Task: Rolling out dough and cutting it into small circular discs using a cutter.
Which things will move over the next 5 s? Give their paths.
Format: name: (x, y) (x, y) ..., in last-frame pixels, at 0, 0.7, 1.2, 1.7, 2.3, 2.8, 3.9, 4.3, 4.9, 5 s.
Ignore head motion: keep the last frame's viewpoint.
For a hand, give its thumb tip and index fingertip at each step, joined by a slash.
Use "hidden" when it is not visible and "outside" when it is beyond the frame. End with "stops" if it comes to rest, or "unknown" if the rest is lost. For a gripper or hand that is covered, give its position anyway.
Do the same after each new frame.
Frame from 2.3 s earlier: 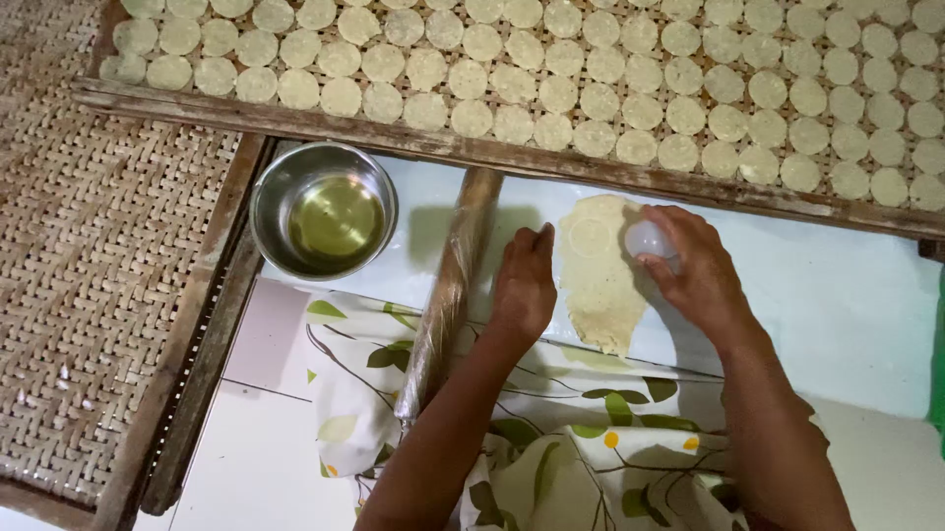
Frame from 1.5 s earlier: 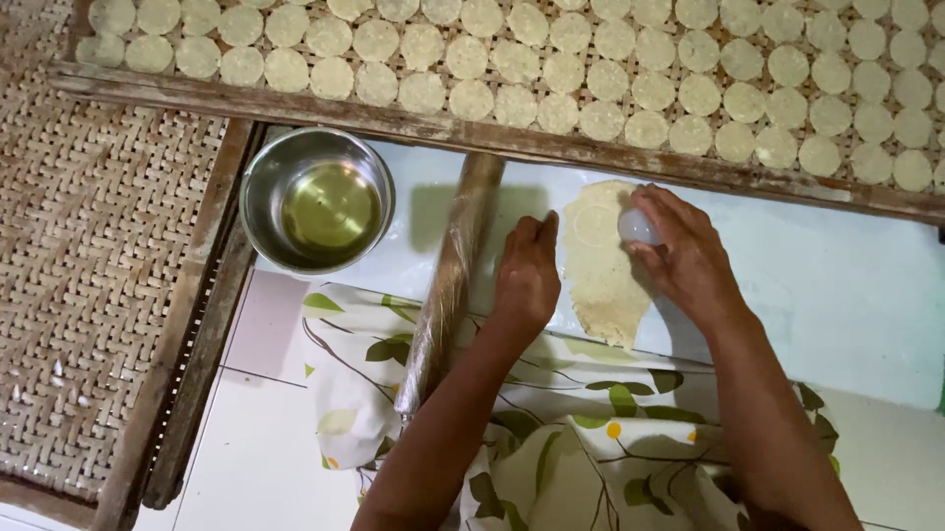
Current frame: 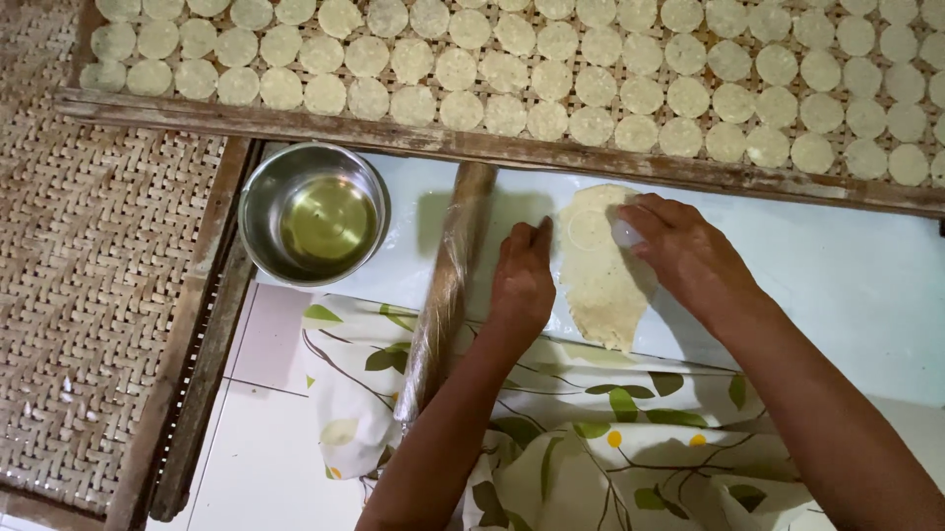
small translucent plastic cutter cup: (626, 230) (695, 212) (701, 259) (614, 277) (611, 277) (606, 284) (612, 275) (731, 251) (739, 263) (741, 265)
left hand: (540, 260)/(550, 222) (539, 264)/(545, 228) (549, 244)/(550, 259) (544, 272)/(553, 233) (541, 278)/(554, 237) (545, 270)/(557, 229) (544, 274)/(557, 235) (544, 263)/(551, 231) stops
right hand: (636, 250)/(624, 207) (697, 226)/(707, 182) (702, 291)/(716, 232) (619, 302)/(614, 255) (611, 297)/(608, 252) (621, 297)/(591, 271) (604, 296)/(609, 250) (729, 276)/(733, 225) (707, 223)/(691, 211) (681, 224)/(671, 212)

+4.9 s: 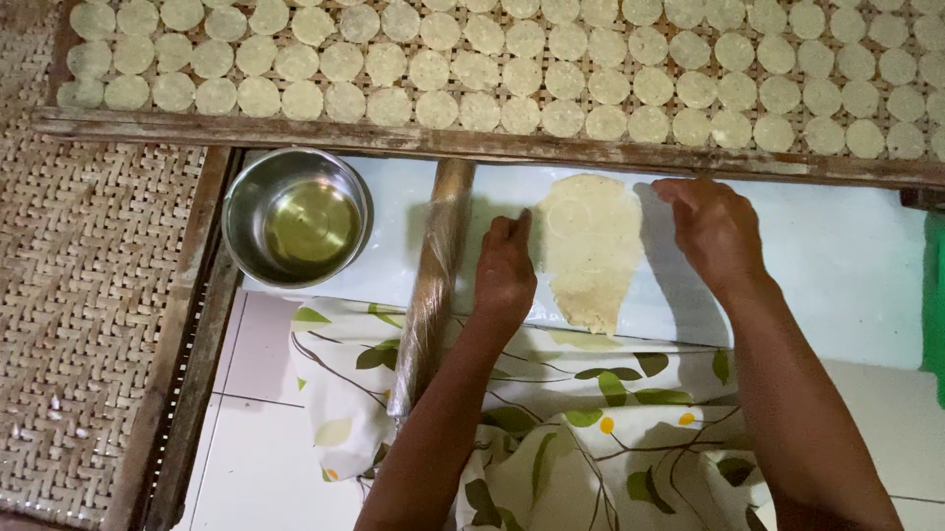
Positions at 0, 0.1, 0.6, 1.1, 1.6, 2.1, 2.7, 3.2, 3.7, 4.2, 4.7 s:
small dough scrap: hidden hidden hidden hidden hidden (525, 275) (520, 243) (528, 239) hidden hidden hidden
left hand: (522, 256)/(529, 215) (521, 252)/(528, 212) (521, 260)/(527, 222) (521, 262)/(528, 223) (519, 262)/(520, 219) (521, 285)/(519, 263) (515, 248)/(524, 215) (516, 243)/(526, 218) (522, 253)/(535, 214) (555, 241)/(550, 223) (559, 264)/(560, 262)
right hand: (677, 200)/(661, 188) (652, 202)/(643, 191) (615, 196)/(607, 175) (591, 183)/(581, 161) (523, 268)/(502, 253) (632, 325)/(616, 307) (711, 315)/(700, 299) (731, 322)/(725, 301) stops

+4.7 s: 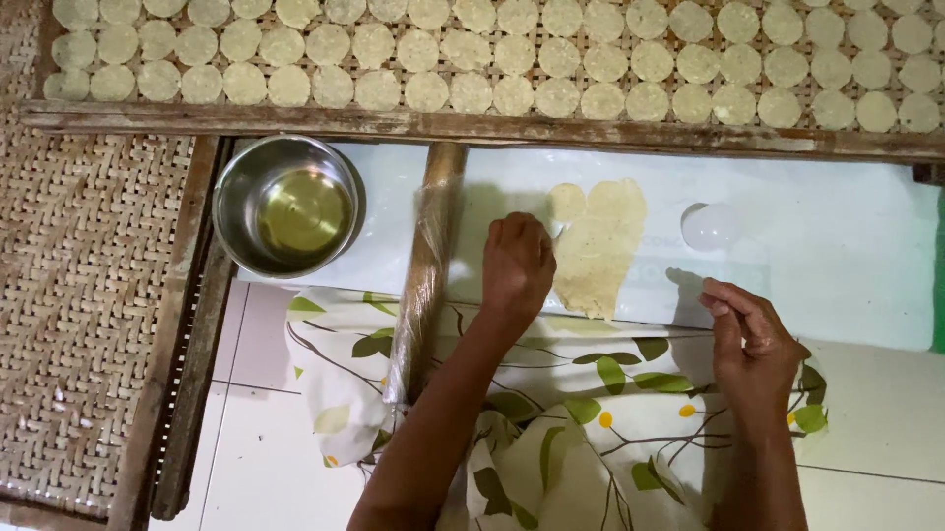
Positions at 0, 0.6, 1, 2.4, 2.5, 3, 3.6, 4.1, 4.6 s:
flattened dough sheet: (598, 249) (598, 249) (598, 249) (591, 265) (592, 265) (590, 267) (585, 278) (597, 265) (712, 228)
left hand: (544, 252)/(544, 249) (543, 268)/(555, 253) (541, 285)/(568, 241) (556, 290)/(560, 272) (556, 292)/(562, 270) (557, 292)/(561, 269) (557, 278)/(561, 267) (568, 263)/(572, 223) (549, 281)/(558, 248)
right hand: (720, 312)/(710, 292) (712, 309)/(709, 291) (697, 299)/(699, 276) (642, 252)/(641, 242) (635, 239)/(639, 202) (630, 259)/(629, 243) (626, 280)/(621, 269) (603, 295)/(612, 250) (736, 253)/(768, 213)

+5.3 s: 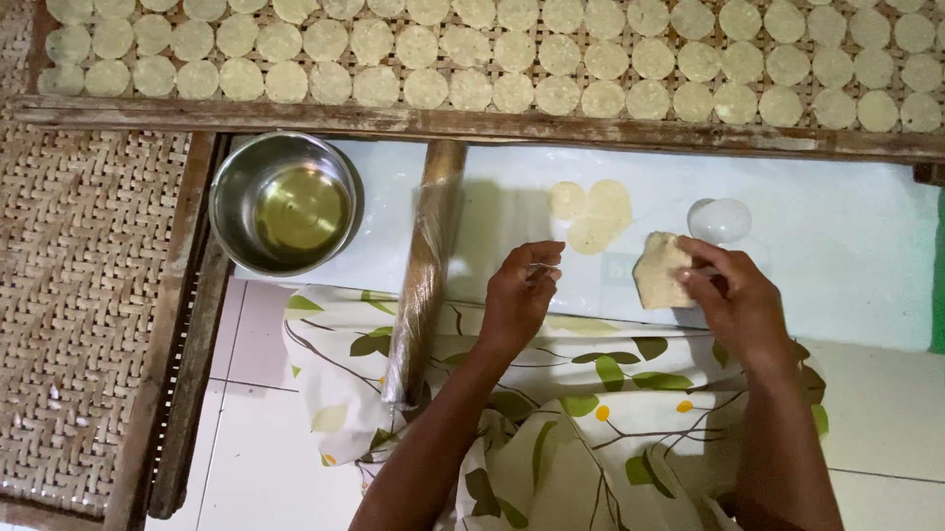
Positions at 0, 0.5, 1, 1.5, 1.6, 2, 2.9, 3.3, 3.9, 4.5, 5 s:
left hand: (553, 281)/(558, 249) (527, 270)/(540, 243) (528, 262)/(540, 240) (531, 259)/(537, 239) (532, 259)/(539, 239) (530, 261)/(538, 240) stops
right hand: (683, 280)/(683, 246) (707, 262)/(683, 228) (619, 219)/(582, 218) (670, 227)/(648, 223) (632, 222)/(608, 217) (606, 220)/(600, 215) (636, 230)/(610, 228) (672, 239)/(651, 236) (684, 218)/(673, 199) (710, 233)/(697, 209) (682, 268)/(705, 264)

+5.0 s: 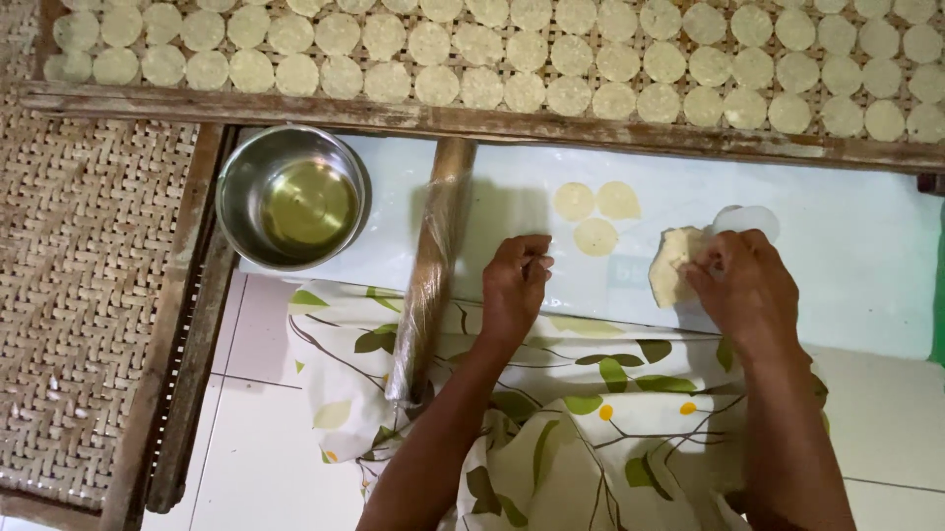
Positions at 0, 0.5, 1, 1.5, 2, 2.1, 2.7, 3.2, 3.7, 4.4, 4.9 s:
flattened dough sheet: (676, 265) (671, 263) (671, 263) (675, 251) (676, 245) (676, 245) (676, 245) (679, 238) (699, 231) stops
right hand: (687, 272)/(710, 269) (674, 246)/(656, 217) (711, 237)/(684, 217) (697, 244)/(712, 231) (679, 243)/(667, 213) (671, 234)/(659, 217) (730, 258)/(718, 240) (677, 250)/(695, 254) (696, 261)/(705, 251) (580, 195)/(564, 172) (572, 200)/(561, 183)

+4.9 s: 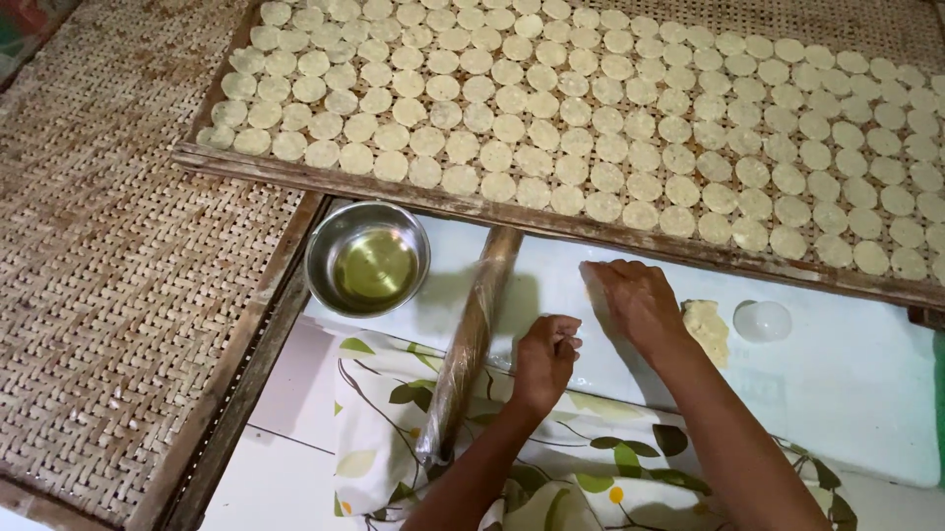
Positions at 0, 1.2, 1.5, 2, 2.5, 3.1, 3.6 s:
round dough disc: hidden hidden (577, 305) (559, 279) (553, 268) (535, 213) (518, 172)
left hand: (568, 341)/(574, 326) (561, 323)/(568, 307) (548, 302)/(559, 290) (540, 288)/(545, 262) (542, 282)/(529, 236) (524, 229)/(521, 179) (509, 185)/(508, 145)
right hand: (596, 286)/(587, 270) (610, 296)/(607, 300) (598, 320)/(592, 327) (595, 311)/(561, 288) (604, 267)/(584, 246) (562, 222)/(562, 207) (542, 173)/(549, 146)

